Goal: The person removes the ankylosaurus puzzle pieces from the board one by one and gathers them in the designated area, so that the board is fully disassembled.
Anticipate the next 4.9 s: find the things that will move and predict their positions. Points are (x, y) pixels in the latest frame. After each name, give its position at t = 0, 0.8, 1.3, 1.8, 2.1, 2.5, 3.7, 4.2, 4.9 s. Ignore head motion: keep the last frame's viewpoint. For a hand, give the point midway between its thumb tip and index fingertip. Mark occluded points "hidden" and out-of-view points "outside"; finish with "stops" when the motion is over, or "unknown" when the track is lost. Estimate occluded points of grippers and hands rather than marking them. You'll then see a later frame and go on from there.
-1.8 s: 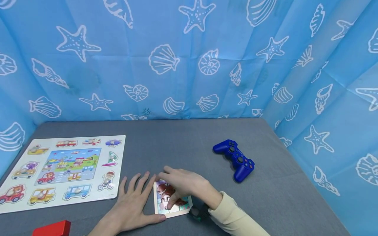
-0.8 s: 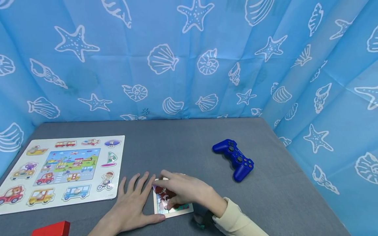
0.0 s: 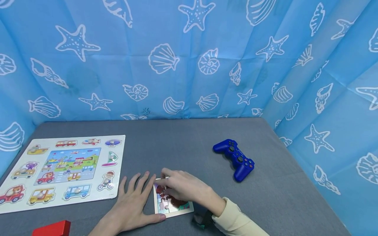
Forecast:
purple and red-brown corner puzzle piece: (160, 189) (161, 189) (164, 187) (175, 177) (186, 169) (193, 167) (192, 172) stops
right hand: (161, 190) (164, 193) (166, 187) (177, 178) (188, 170) (196, 166) (194, 173) (193, 173) (173, 184)

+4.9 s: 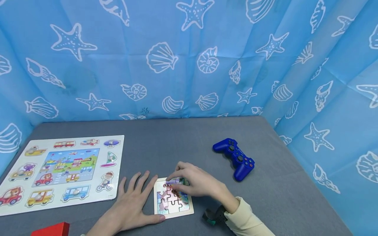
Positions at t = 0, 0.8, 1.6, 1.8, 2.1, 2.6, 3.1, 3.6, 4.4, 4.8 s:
purple and brown edge puzzle piece: (171, 184) (171, 184) (171, 184) (171, 184) (171, 184) (170, 186) (170, 188) (170, 188) (171, 188) (180, 181)
right hand: (173, 184) (169, 192) (169, 192) (169, 191) (169, 191) (169, 192) (169, 193) (170, 194) (171, 193) (179, 185)

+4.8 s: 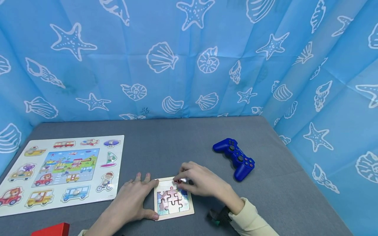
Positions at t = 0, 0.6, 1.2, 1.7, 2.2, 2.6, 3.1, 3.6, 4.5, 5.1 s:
purple and brown edge puzzle piece: (180, 182) (199, 168) (200, 169) stops
right hand: (179, 185) (200, 170) (201, 172) (201, 174) (201, 173) (201, 173) (201, 174) (194, 174) (179, 189) (180, 189)

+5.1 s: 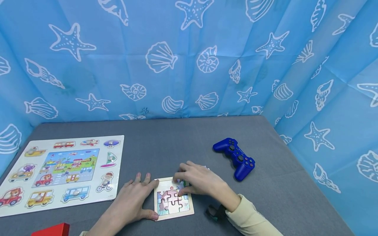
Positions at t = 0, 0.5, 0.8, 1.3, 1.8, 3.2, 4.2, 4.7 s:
purple and green corner puzzle piece: (180, 184) (180, 184) (180, 184) (179, 185) (180, 186) (204, 172) (212, 169) (212, 168)
right hand: (180, 189) (180, 189) (179, 187) (178, 189) (179, 190) (203, 174) (213, 171) (212, 169)

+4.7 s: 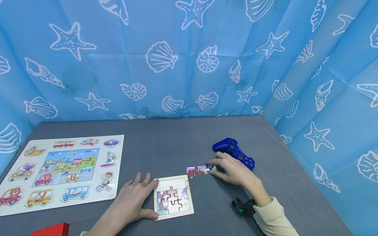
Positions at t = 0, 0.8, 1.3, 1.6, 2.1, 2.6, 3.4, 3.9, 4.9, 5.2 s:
right hand: (212, 169) (192, 176) (171, 188) (162, 196) (162, 199) (164, 200) (163, 200) (163, 199) (167, 195) (170, 193)

